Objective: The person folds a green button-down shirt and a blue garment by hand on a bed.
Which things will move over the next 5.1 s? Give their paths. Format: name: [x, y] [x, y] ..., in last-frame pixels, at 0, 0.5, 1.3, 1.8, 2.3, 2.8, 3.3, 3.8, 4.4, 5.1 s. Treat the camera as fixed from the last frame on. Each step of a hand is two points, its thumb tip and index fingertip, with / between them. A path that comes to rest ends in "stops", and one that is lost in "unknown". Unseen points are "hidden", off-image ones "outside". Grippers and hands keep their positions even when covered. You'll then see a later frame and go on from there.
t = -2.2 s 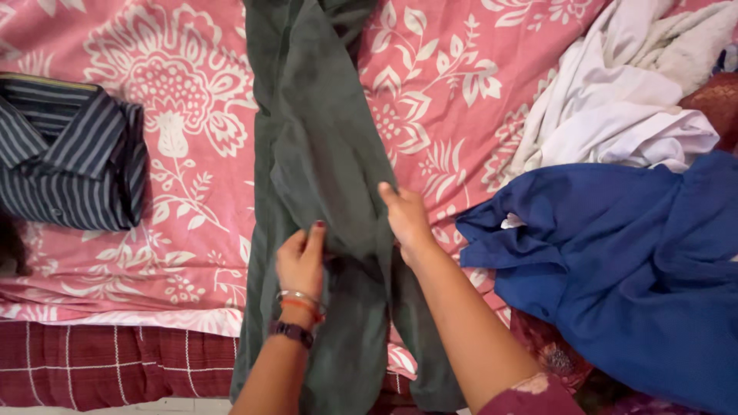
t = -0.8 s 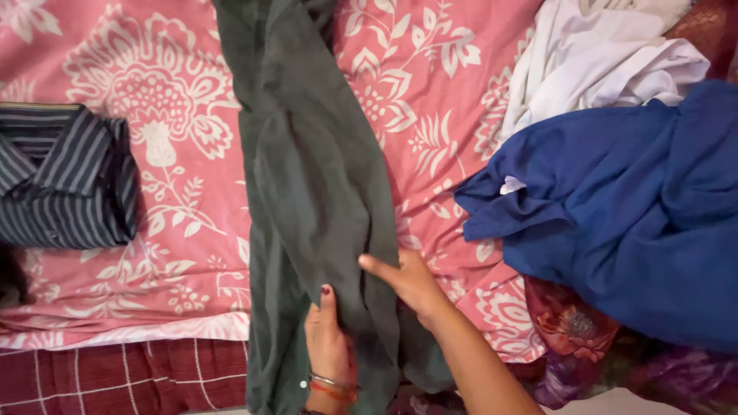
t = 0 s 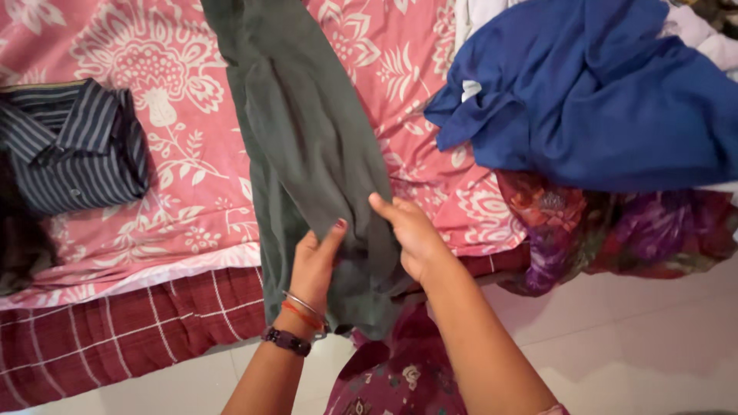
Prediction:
dark green button-down shirt: [309, 121] [316, 112] [306, 126] [317, 130] [313, 125] [307, 128] [286, 124] [290, 136] [291, 108] [272, 99]
left hand: [337, 225]/[342, 226] [353, 247]/[353, 236] [315, 291]/[314, 303] [309, 274]/[319, 271] [276, 209]/[306, 217] [223, 99]/[267, 97] [200, 72]/[218, 82] [205, 104]/[218, 125] outside [263, 22]/outside
right hand: [374, 196]/[363, 206] [389, 239]/[380, 252] [383, 297]/[378, 290] [391, 254]/[383, 244] [376, 169]/[355, 179] [345, 79]/[319, 91] outside/[291, 6] outside outside outside

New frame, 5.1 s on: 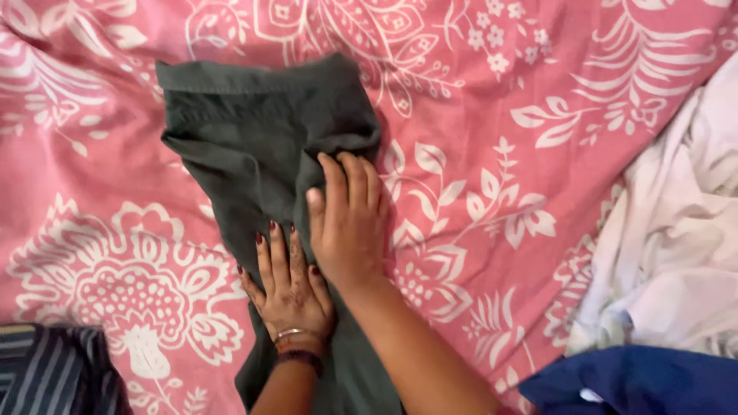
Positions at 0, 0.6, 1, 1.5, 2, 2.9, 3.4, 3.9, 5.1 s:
dark green button-down shirt: [309, 311] [343, 319] [343, 319] [343, 319] [356, 333] [367, 345] [378, 337] [369, 323] [364, 356]
left hand: [313, 269]/[292, 229] [314, 288]/[294, 247] outside outside outside outside outside outside outside
right hand: [315, 196]/[326, 162] outside/[343, 379] outside outside outside outside outside outside outside

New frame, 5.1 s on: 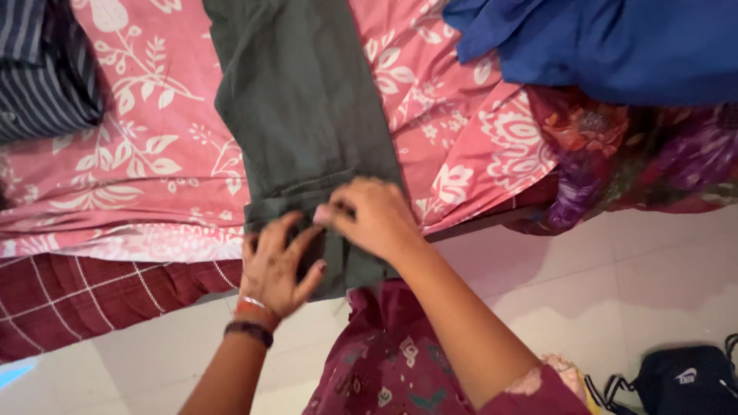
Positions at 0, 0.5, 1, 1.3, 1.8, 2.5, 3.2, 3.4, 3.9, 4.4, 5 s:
dark green button-down shirt: [306, 104] [308, 94] [306, 74] [305, 88] [305, 88] [305, 88] [310, 97] [288, 60] [271, 1] outside outside
left hand: [324, 265]/[315, 224] [318, 192]/[305, 179] [330, 141]/[312, 109] [331, 151]/[313, 113] [325, 157]/[310, 123] [334, 265]/[327, 212] [316, 234]/[301, 225] [293, 163]/[273, 154] [286, 88]/[263, 48] [298, 95]/[278, 56] [282, 78]/[263, 39]
right hand: [330, 236]/[337, 203] [327, 188]/[344, 175] [334, 137]/[324, 99] [332, 143]/[327, 107] [329, 148]/[322, 110] [348, 251]/[339, 203] [342, 221]/[356, 211] [323, 155]/[340, 142] [287, 75]/[285, 31] [302, 81]/[299, 42] [286, 63]/[283, 20]

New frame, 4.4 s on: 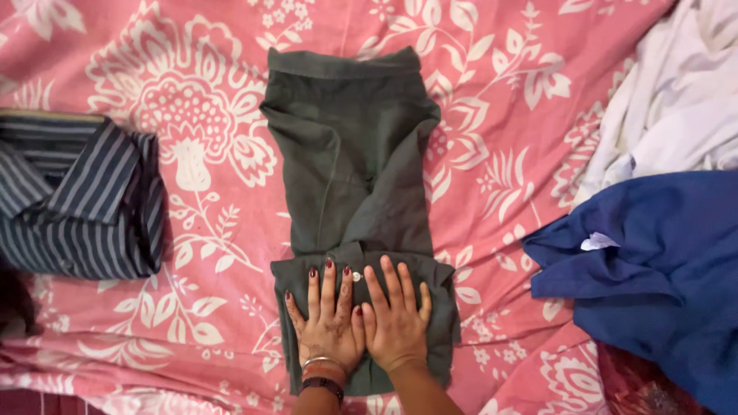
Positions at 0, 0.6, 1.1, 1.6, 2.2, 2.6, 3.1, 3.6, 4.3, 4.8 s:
dark green button-down shirt: [360, 219] [360, 219] [360, 219] [360, 219] [364, 188] [362, 196] [353, 316] [367, 324] [414, 328] [412, 321]
left hand: [358, 310]/[346, 270] [347, 298]/[336, 260] [346, 298]/[335, 259] [339, 250]/[311, 252] [323, 157]/[288, 127] [308, 126]/[299, 111] [278, 357]/[308, 330] [349, 319]/[338, 303] [395, 249]/[400, 220] [386, 242]/[385, 228]
right hand: [366, 304]/[371, 268] [355, 294]/[361, 254] [355, 293]/[361, 255] [365, 242]/[383, 261] [363, 159]/[376, 162] [399, 110]/[438, 69] [418, 369]/[402, 336] [397, 361]/[401, 320] [424, 254]/[435, 254] [449, 246]/[442, 250]

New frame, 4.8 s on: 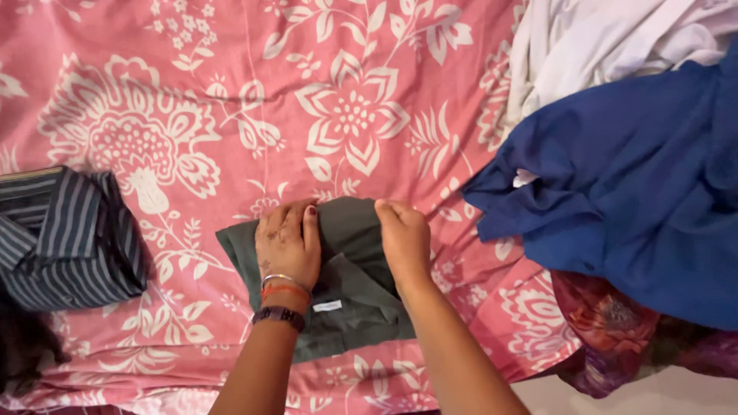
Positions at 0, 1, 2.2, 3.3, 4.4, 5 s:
dark green button-down shirt: [329, 277] [325, 268] [317, 302] [321, 257] [347, 219] [348, 189]
left hand: [310, 209]/[311, 196] [384, 275]/[386, 247] [321, 375]/[320, 333] [296, 247]/[274, 223] [281, 224]/[263, 214] [318, 148]/[306, 141]
right hand: [379, 201]/[379, 206] [397, 256]/[394, 237] [303, 315]/[308, 276] [347, 263]/[366, 189] [390, 239]/[405, 222] [411, 177]/[436, 173]

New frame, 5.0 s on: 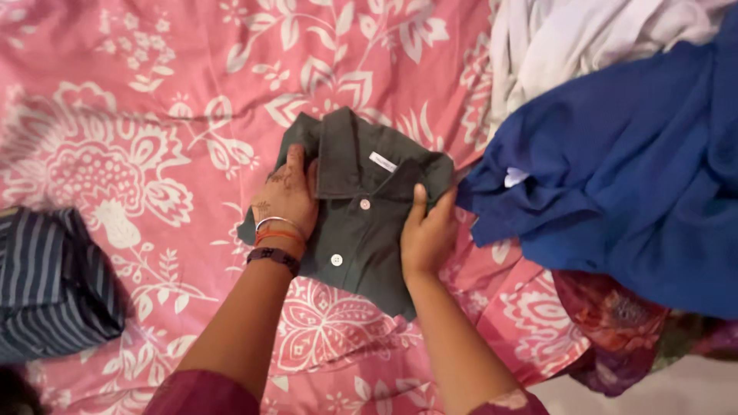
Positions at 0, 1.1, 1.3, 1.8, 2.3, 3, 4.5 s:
dark green button-down shirt: [352, 210] [352, 220] [352, 220] [352, 220] [363, 255] [356, 245] [350, 264]
left hand: [314, 171]/[300, 165] [366, 253]/[360, 195] [317, 305]/[349, 229] [322, 313]/[348, 283] [405, 190]/[399, 186] [375, 148]/[367, 138] [336, 257]/[256, 233]
right hand: [415, 188]/[440, 180] [355, 230]/[384, 192] [325, 289]/[360, 224] [383, 337]/[360, 294] [394, 251]/[414, 200] [403, 248]/[407, 240] [353, 263]/[400, 225]

